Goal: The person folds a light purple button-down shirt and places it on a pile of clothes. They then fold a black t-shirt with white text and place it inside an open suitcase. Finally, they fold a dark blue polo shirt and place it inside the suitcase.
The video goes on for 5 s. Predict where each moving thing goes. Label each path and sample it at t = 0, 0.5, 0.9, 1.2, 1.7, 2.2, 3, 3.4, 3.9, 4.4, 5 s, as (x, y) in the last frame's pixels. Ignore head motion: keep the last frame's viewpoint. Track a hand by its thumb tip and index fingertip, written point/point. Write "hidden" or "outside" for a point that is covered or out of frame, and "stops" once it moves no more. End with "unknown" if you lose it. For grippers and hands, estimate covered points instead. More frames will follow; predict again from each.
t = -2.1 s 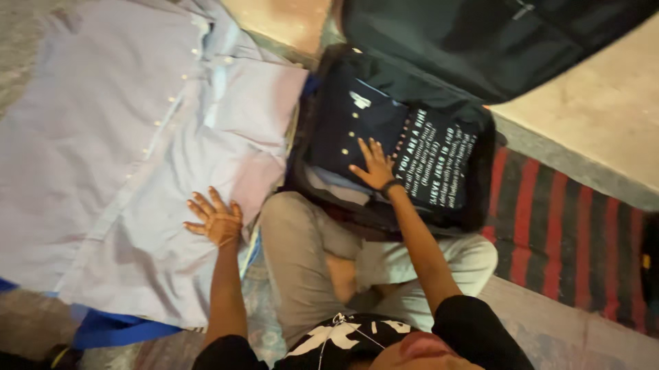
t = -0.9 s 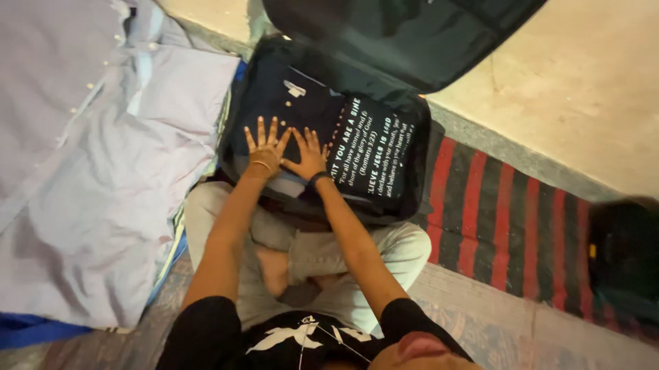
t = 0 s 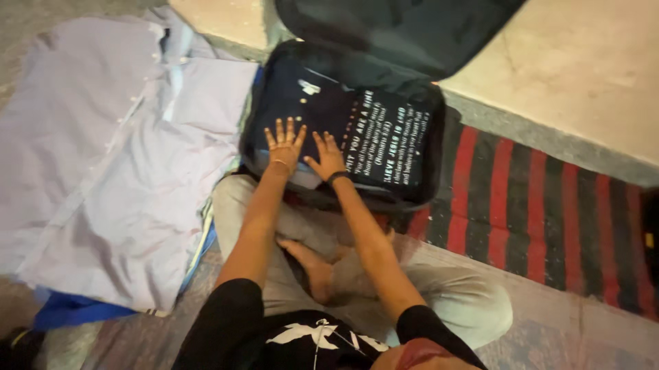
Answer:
black t-shirt with white text: (383, 142) (383, 142) (383, 142) (383, 142) (383, 142) (365, 128) (374, 128) (364, 105) (331, 126) stops
left hand: (301, 155)/(304, 124) (289, 159)/(291, 124) (294, 159)/(293, 125) (297, 155)/(294, 122) (290, 144)/(295, 122) (281, 149)/(294, 119) (282, 151)/(293, 119) (281, 150)/(292, 121) (288, 148)/(291, 131) stops
right hand: (305, 159)/(316, 131) (295, 160)/(305, 132) (297, 160)/(308, 131) (297, 157)/(308, 129) (295, 155)/(300, 128) (318, 139)/(328, 109) (355, 123)/(353, 101) (383, 94)/(394, 69) (344, 132)/(343, 119) (283, 142)/(287, 117) (289, 140)/(292, 116)

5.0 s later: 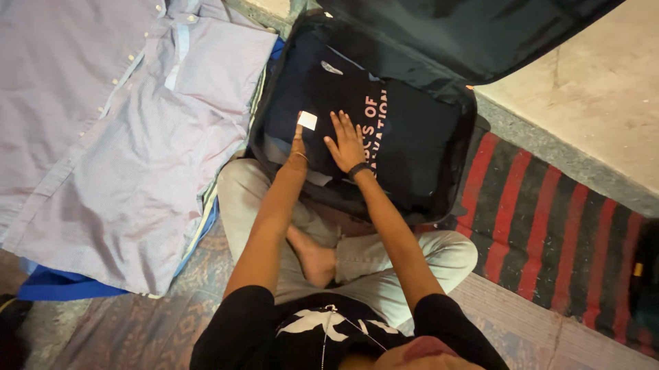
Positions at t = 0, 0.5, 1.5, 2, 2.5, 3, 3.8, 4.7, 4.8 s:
right hand: (326, 138)/(334, 113) (326, 139)/(335, 113) (372, 129)/(368, 116) (337, 135)/(341, 118) (342, 142)/(318, 119) (344, 132)/(351, 112) (436, 156)/(458, 140) (383, 135)/(399, 114) (383, 135)/(400, 114)

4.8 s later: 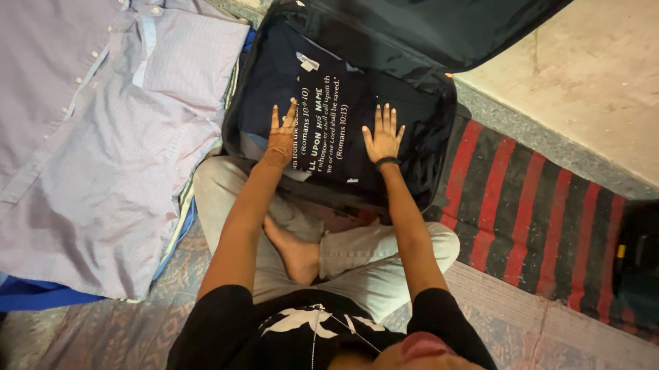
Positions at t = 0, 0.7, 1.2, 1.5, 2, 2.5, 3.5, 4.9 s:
black t-shirt with white text: (358, 129) (358, 129) (358, 129) (358, 129) (358, 129) (358, 129) (359, 129) (346, 117)
left hand: (299, 133)/(308, 113) (299, 132)/(307, 112) (297, 133)/(306, 113) (298, 133)/(306, 114) (297, 134)/(305, 113) (299, 133)/(305, 112) (301, 122)/(302, 106) (321, 131)/(317, 100)

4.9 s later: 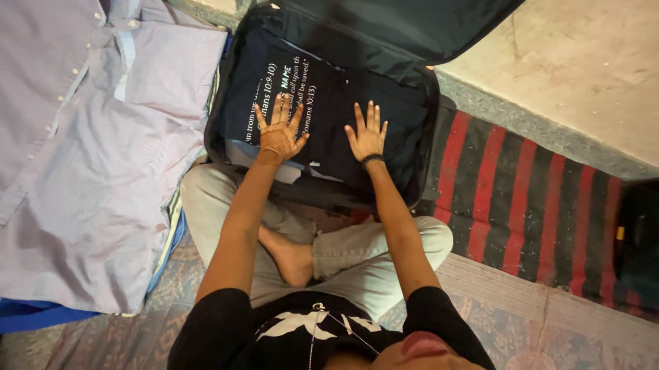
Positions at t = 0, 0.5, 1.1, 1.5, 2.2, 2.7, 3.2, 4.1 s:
black t-shirt with white text: (332, 119) (329, 118) (329, 119) (330, 119) (305, 109) stops
left hand: (307, 135)/(301, 104) (313, 134)/(302, 108) (344, 109)/(315, 87) (319, 92)/(318, 84) (241, 74)/(206, 25) (243, 97)/(216, 55) stops
right hand: (346, 126)/(358, 104) (345, 127)/(355, 105) (345, 129)/(356, 106) (346, 128)/(357, 105) (344, 125)/(354, 103) (341, 127)/(351, 105) (356, 121)/(369, 101) (362, 101)/(378, 76)

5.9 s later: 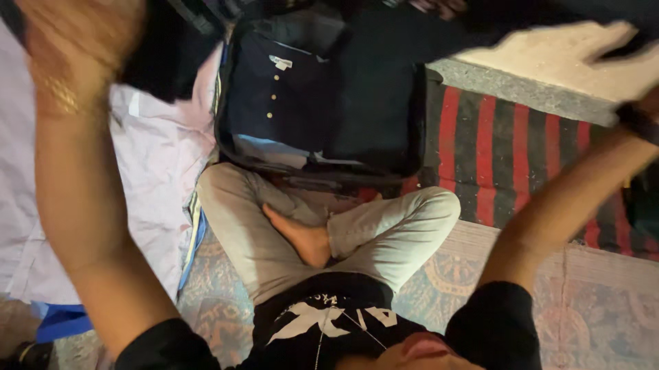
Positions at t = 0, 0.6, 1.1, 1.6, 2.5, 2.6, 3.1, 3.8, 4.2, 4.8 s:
black t-shirt with white text: hidden (543, 175) (336, 167) (338, 164) (339, 164) (338, 164) (337, 168) (338, 120) (332, 115) (333, 116)

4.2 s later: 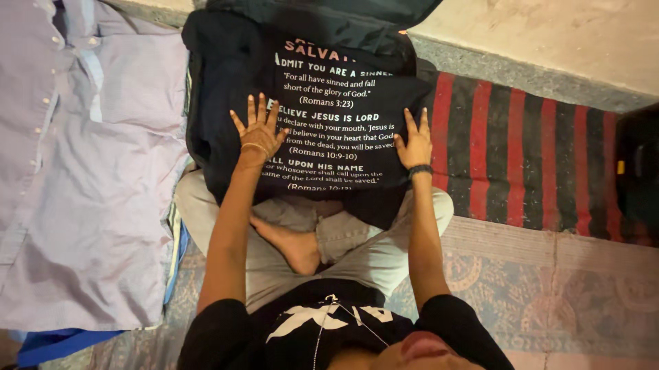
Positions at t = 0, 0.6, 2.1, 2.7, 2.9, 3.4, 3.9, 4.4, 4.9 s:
left hand: (287, 130)/(274, 101) (288, 132)/(274, 103) (287, 131)/(274, 105) (288, 132)/(275, 105) (288, 133)/(275, 105) (290, 135)/(279, 112) (409, 186)/(419, 167) (394, 163)/(397, 165) (360, 189)/(351, 181)
right hand: (395, 137)/(407, 108) (398, 134)/(408, 107) (398, 133)/(407, 109) (399, 133)/(408, 110) (399, 133)/(408, 110) (411, 126)/(425, 107) (437, 127)/(433, 115) (419, 127)/(430, 111) (401, 139)/(421, 114)

